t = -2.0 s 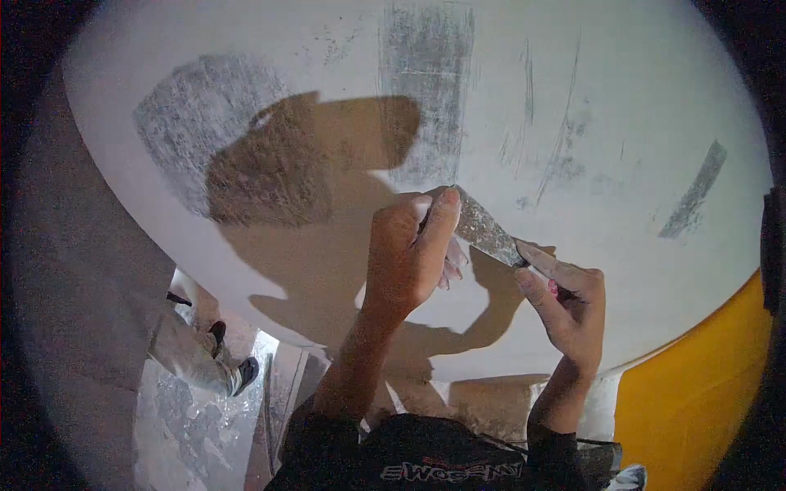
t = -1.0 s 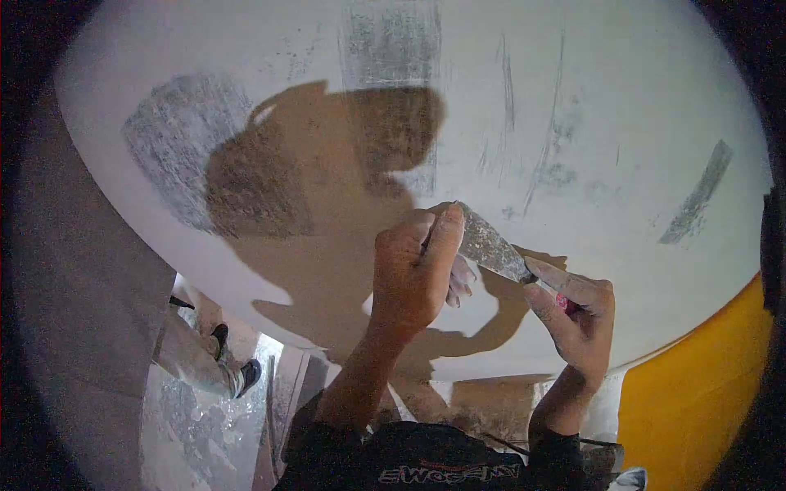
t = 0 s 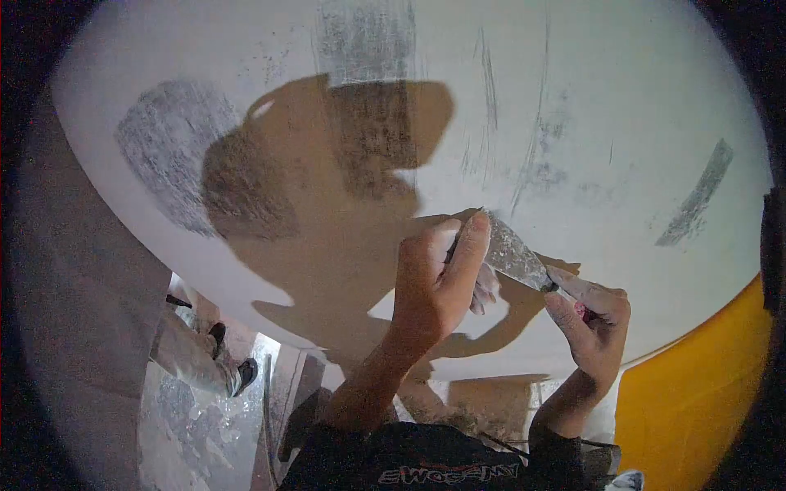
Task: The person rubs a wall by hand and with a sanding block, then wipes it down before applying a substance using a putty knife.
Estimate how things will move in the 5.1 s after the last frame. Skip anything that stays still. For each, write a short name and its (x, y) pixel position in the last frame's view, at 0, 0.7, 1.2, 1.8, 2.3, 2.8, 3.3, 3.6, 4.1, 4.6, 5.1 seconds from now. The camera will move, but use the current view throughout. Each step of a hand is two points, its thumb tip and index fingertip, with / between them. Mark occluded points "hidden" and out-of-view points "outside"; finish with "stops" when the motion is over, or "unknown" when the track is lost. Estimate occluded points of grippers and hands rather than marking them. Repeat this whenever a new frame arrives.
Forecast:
metal putty knife: (519, 264) (535, 259) (507, 253) (466, 246) (534, 249) (489, 246) (513, 254) (530, 256) (439, 245) (534, 257) (431, 248)
left hand: (482, 219)/(483, 263) (495, 220)/(495, 265) (464, 213)/(474, 254) (405, 203)/(420, 244) (491, 209)/(494, 251) (436, 209)/(443, 253) (469, 217)/(478, 254) (487, 221)/(491, 262) (384, 212)/(398, 252) (497, 220)/(497, 263) (384, 209)/(397, 245)
right hand: (550, 303)/(557, 269) (559, 294)/(565, 265) (546, 290)/(551, 256) (510, 284)/(512, 253) (565, 291)/(570, 259) (529, 280)/(528, 249) (546, 295)/(549, 264) (559, 301)/(568, 265) (480, 278)/(479, 240) (565, 301)/(572, 271) (472, 281)/(471, 250)

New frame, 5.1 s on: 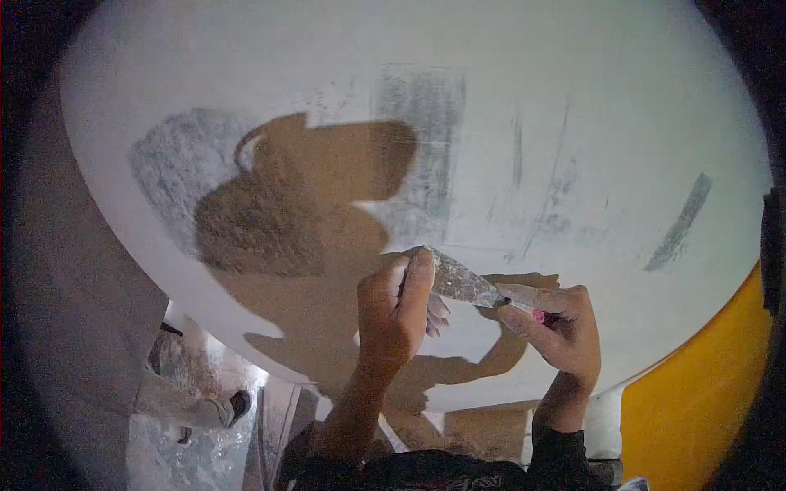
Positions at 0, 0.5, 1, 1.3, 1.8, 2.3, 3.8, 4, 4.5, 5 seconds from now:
metal putty knife: (472, 286) (543, 299) (525, 303) (526, 305) (524, 305) (527, 297) (546, 273) (549, 264) (563, 229) (569, 220)
left hand: (431, 252)/(438, 284) (522, 261)/(513, 297) (520, 275)/(505, 290) (524, 272)/(513, 283) (520, 274)/(506, 293) (528, 258)/(513, 273) (547, 226)/(527, 250) (557, 219)/(532, 236) (574, 184)/(551, 189) (573, 165)/(549, 178)
right hand: (508, 314)/(506, 287) (558, 331)/(561, 306) (523, 331)/(525, 312) (525, 334)/(528, 313) (523, 335)/(527, 314) (521, 327)/(524, 306) (541, 306)/(543, 281) (542, 296)/(547, 271) (557, 271)/(554, 248) (565, 260)/(561, 236)

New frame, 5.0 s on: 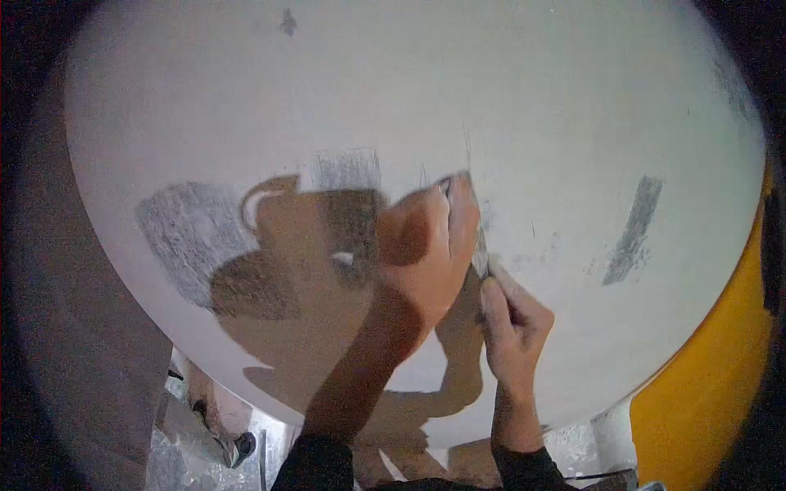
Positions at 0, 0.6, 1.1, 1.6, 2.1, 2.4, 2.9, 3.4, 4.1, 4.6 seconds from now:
metal putty knife: (481, 252) (485, 247) (520, 194) (477, 172) (480, 176) (533, 179) (476, 173) (427, 174) (469, 171) (434, 172)
left hand: (468, 203)/(449, 218) (467, 182)/(448, 217) (468, 162)/(493, 197) (404, 152)/(438, 187) (410, 155)/(438, 190) (466, 152)/(498, 194) (410, 149)/(445, 179) (367, 157)/(406, 181) (406, 150)/(444, 182) (374, 155)/(409, 180)
right hand: (488, 288)/(488, 266) (495, 283)/(497, 261) (572, 217)/(558, 202) (548, 187)/(530, 171) (553, 196)/(530, 181) (594, 199)/(578, 190) (548, 185)/(531, 178) (501, 186)/(489, 183) (535, 187)/(522, 185) (492, 187)/(486, 182)

